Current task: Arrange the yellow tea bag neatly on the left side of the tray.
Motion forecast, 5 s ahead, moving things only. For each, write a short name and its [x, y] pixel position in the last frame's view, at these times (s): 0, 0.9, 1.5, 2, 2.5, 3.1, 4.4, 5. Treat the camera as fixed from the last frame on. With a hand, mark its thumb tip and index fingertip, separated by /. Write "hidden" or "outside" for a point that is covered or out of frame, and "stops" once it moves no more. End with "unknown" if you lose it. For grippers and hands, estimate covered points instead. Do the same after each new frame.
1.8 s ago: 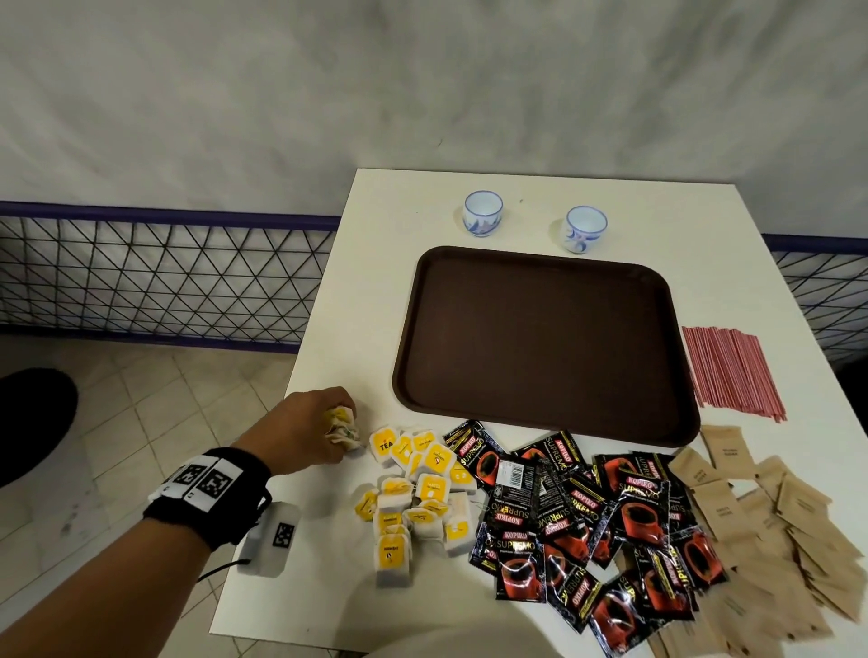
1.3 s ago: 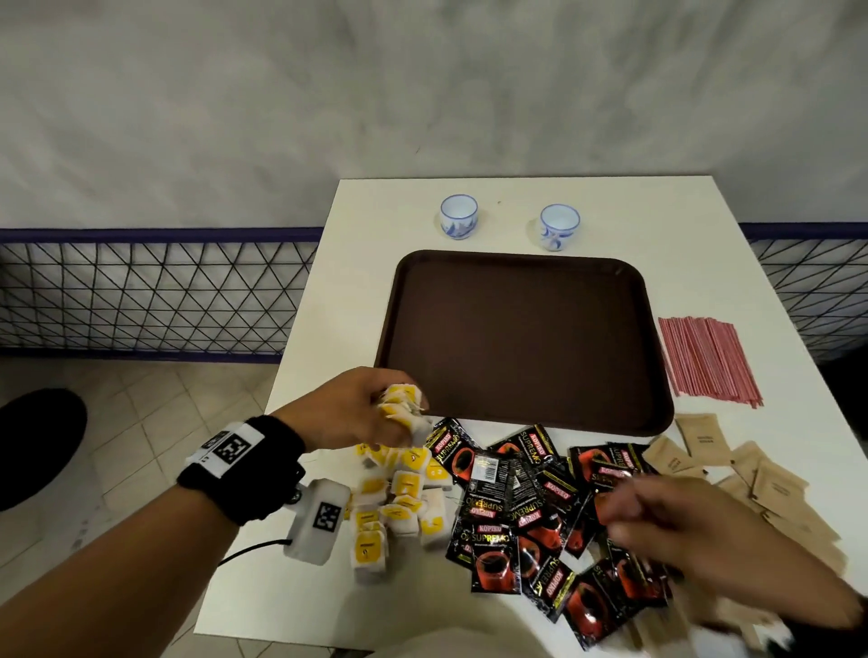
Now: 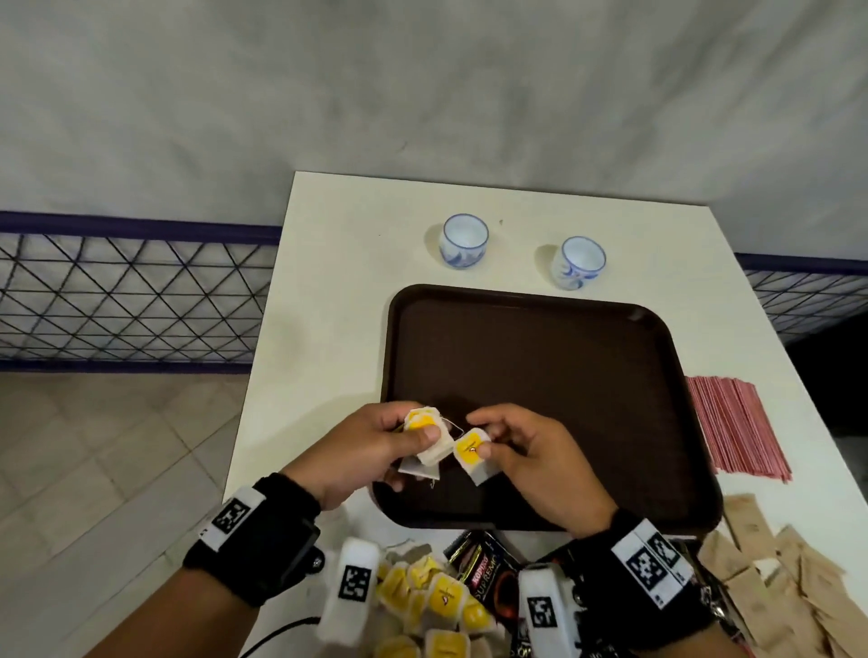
bunch of yellow tea bags: [426, 440] [426, 476] [436, 497] [435, 497] [423, 479] [419, 417] [394, 418] [395, 418]
yellow tea bag: [475, 454] [479, 390] [416, 325] [406, 305] [407, 296] stops
left hand: [437, 430]/[449, 430] [437, 468]/[444, 469] [448, 487]/[446, 499] [448, 488]/[450, 494] [437, 468]/[441, 468] [435, 393]/[441, 412] [412, 431]/[415, 418] [414, 432]/[415, 418]
right hand: [480, 449]/[466, 423] [483, 389]/[484, 386] [427, 315]/[425, 313] [417, 291]/[415, 292] [415, 283]/[415, 278] [435, 417]/[431, 394] [422, 322]/[423, 319] [415, 315]/[420, 315]

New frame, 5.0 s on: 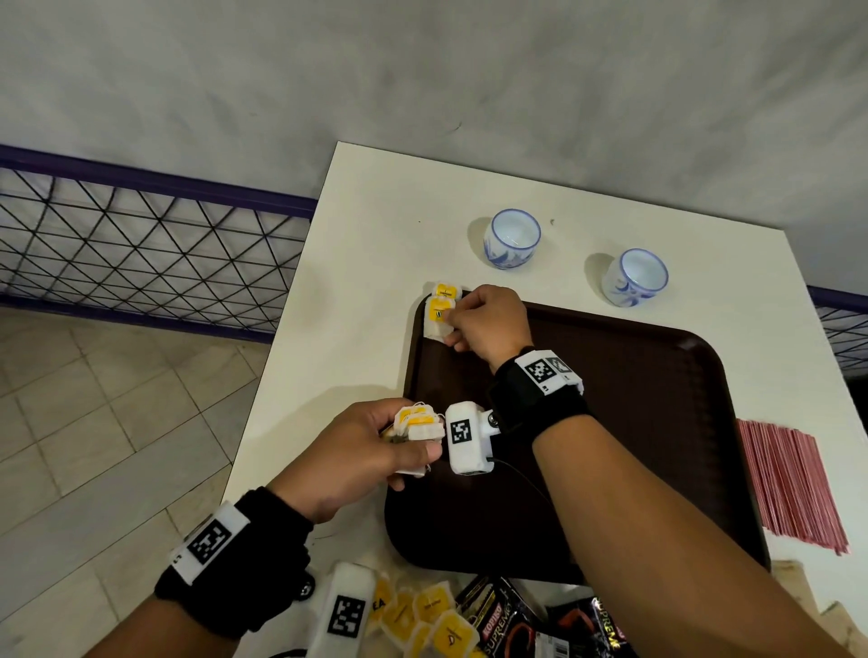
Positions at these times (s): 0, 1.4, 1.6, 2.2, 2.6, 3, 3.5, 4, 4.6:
bunch of yellow tea bags: [418, 430] [430, 414] [429, 410] [421, 407] [411, 413] [413, 413] [412, 412] [415, 400] [395, 407]
yellow tea bag: hidden [463, 422] [463, 428] [490, 378] [448, 360] [437, 334] [436, 326] stops
left hand: [437, 449]/[439, 432] [442, 394]/[459, 396] [434, 391]/[454, 393] [416, 387]/[435, 386] [407, 394]/[426, 395] [409, 396]/[428, 399] [407, 397]/[425, 400] [408, 381]/[426, 382] [401, 379]/[421, 386]
right hand: [448, 315]/[454, 315] [462, 422]/[470, 404] [465, 423]/[476, 414] [496, 368]/[506, 364] [457, 359]/[456, 350] [443, 333]/[448, 326] [443, 324]/[455, 323] [443, 361]/[451, 354] [482, 357]/[486, 356]

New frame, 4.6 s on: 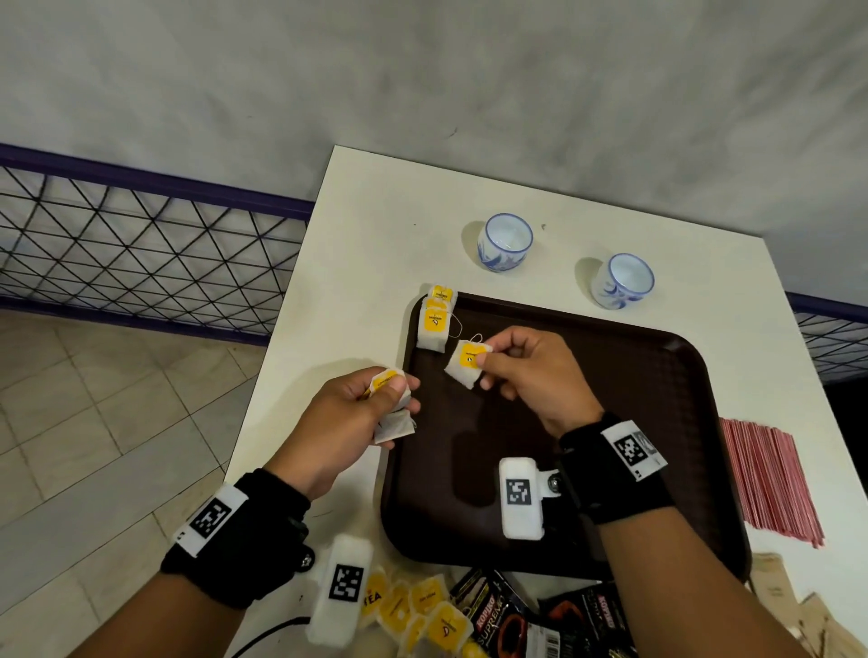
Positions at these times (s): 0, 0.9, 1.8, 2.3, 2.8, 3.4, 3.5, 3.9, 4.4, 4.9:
bunch of yellow tea bags: [392, 404] [394, 411] [406, 412] [408, 423] [396, 427] [395, 430] [396, 431] [403, 424] hidden hidden
yellow tea bag: [468, 362] [432, 340] [434, 328] stops
yellow tea bag: hidden hidden [410, 391] [432, 397] [438, 366] [430, 350] stops
left hand: [398, 376]/[418, 384] [403, 385]/[421, 395] [418, 402]/[429, 395] [428, 409]/[438, 411] [413, 418]/[424, 410] [411, 403]/[422, 406] [407, 399]/[422, 406] [388, 428]/[413, 399] [412, 411]/[430, 381] [418, 398]/[434, 388]
right hand: [477, 356]/[481, 355] [440, 338]/[447, 334] [426, 384]/[424, 367] [435, 391]/[436, 385] [447, 362]/[451, 358] [439, 347]/[445, 342] [438, 347]/[445, 340] [438, 341]/[450, 334] [435, 414]/[441, 399] [449, 418]/[451, 406]

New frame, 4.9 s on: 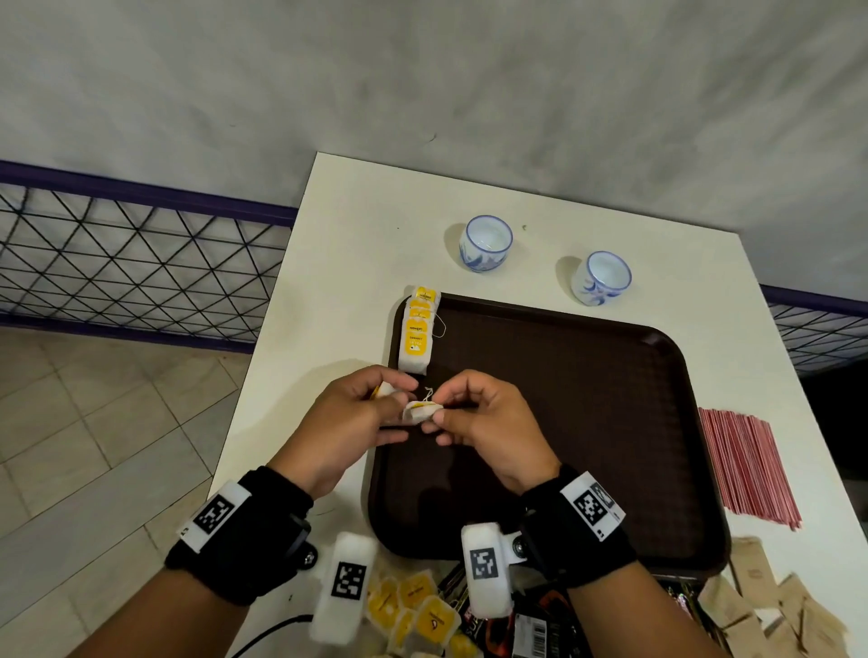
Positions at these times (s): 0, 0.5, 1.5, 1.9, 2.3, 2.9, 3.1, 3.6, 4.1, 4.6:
yellow tea bag: [422, 411] [432, 418] [426, 405] [444, 386] [417, 373] [414, 359] stops
yellow tea bag: [387, 392] [396, 400] [385, 401] [370, 394] [373, 399] [371, 408] [378, 404] [411, 403] [437, 408] [431, 417]
left hand: [402, 396]/[417, 386] [421, 421]/[432, 390] [414, 411]/[417, 393] [385, 399]/[398, 383] [386, 407]/[395, 388] [370, 421]/[391, 388] [381, 429]/[392, 385] [430, 406]/[442, 391] [412, 399]/[439, 376] [415, 415]/[436, 389]
right hand: [434, 416]/[435, 404] [437, 402]/[439, 398] [435, 394]/[432, 394] [451, 384]/[451, 378] [422, 367]/[424, 362] [416, 353]/[427, 351] [422, 354]/[426, 349] [422, 434]/[415, 392] [441, 409]/[435, 397] [434, 424]/[432, 410]

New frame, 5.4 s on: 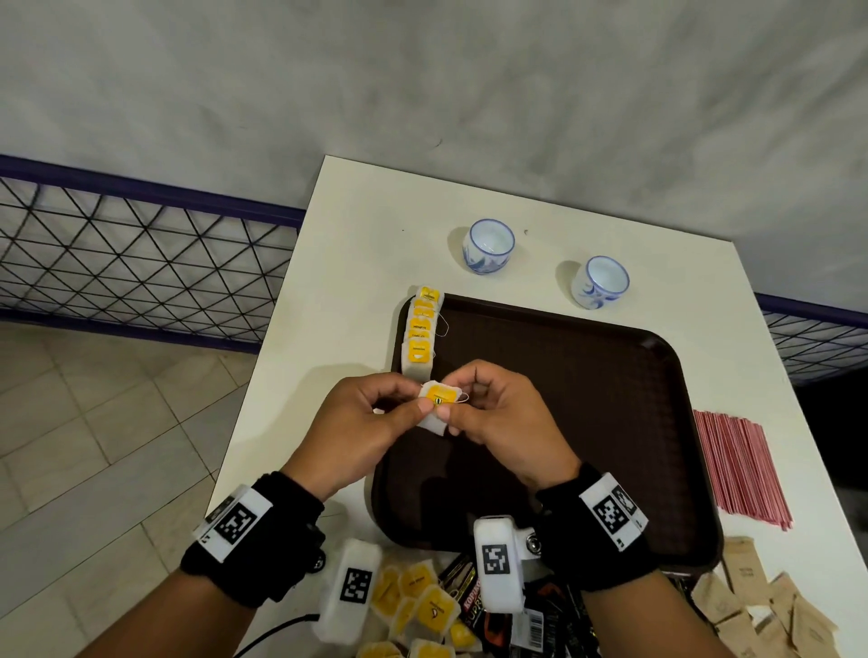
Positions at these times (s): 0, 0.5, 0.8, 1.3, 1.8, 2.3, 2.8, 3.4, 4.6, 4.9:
yellow tea bag: [438, 404] [422, 384] [412, 378] [414, 374] stops
bunch of yellow tea bags: hidden hidden hidden hidden outside outside outside outside [415, 547] [412, 538]
yellow tea bag: hidden hidden hidden hidden hidden hidden hidden hidden [429, 540] [447, 519]
left hand: [428, 402]/[436, 394] [383, 428]/[384, 413] [387, 448]/[382, 431] [387, 450]/[381, 433] [380, 567]/[367, 532] outside/[399, 651] outside/[387, 657] outside [428, 572]/[446, 464] [443, 562]/[445, 482]
right hand: [439, 410]/[444, 397] [434, 386]/[432, 376] [421, 381]/[425, 368] [423, 377]/[432, 364] [477, 451]/[490, 442] [486, 589]/[494, 580] [489, 599]/[495, 589] [485, 596]/[491, 590] [419, 538]/[421, 505] [432, 511]/[439, 504]

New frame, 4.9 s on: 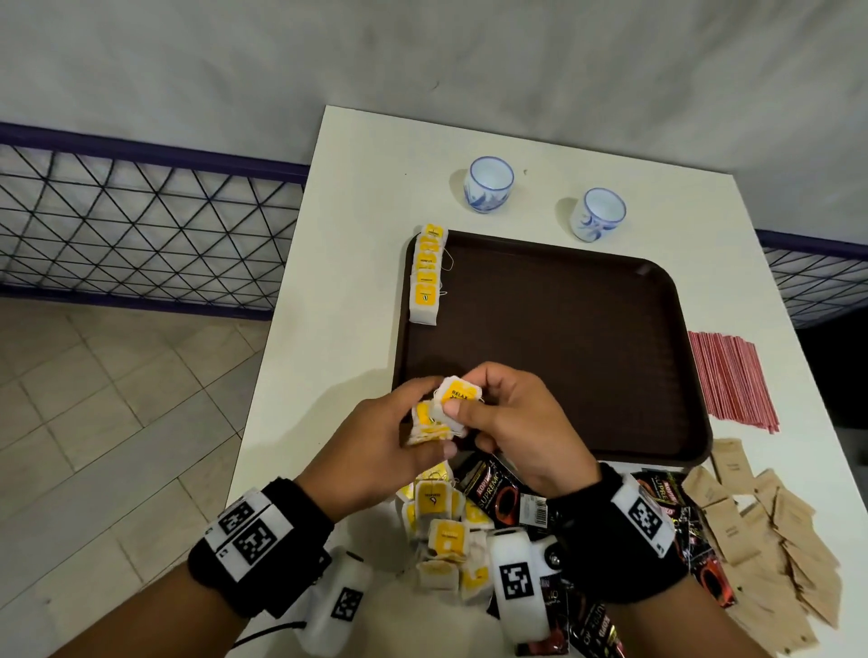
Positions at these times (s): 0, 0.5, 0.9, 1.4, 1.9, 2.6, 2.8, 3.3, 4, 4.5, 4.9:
bunch of yellow tea bags: [429, 425] [397, 411] [378, 413] [373, 420] [370, 420] [381, 417] [388, 425] [390, 423] [407, 414] [407, 411] [396, 403]
yellow tea bag: [458, 399] [470, 370] [476, 364] [434, 328] [420, 314] stops
yellow tea bag: hidden [435, 418] [431, 419] [431, 419] [431, 419] [431, 419] [433, 420] [430, 413] [440, 409] [440, 400] [447, 382]
left hand: [457, 446]/[456, 382] [420, 425]/[422, 403] [403, 427]/[401, 410] [399, 432]/[395, 420] [396, 432]/[391, 417] [406, 431]/[404, 413] [412, 438]/[410, 416] [415, 436]/[413, 415] [431, 431]/[433, 412] [433, 427]/[434, 406] [419, 418]/[420, 396]
right hand: [445, 403]/[452, 398] [478, 370]/[470, 367] [479, 358]/[489, 358] [440, 322]/[445, 317] [425, 309]/[434, 301] [449, 407]/[450, 398] [451, 406]/[458, 412] [441, 416]/[444, 420] [451, 392]/[444, 374] [440, 403]/[440, 397] [454, 378]/[466, 374]

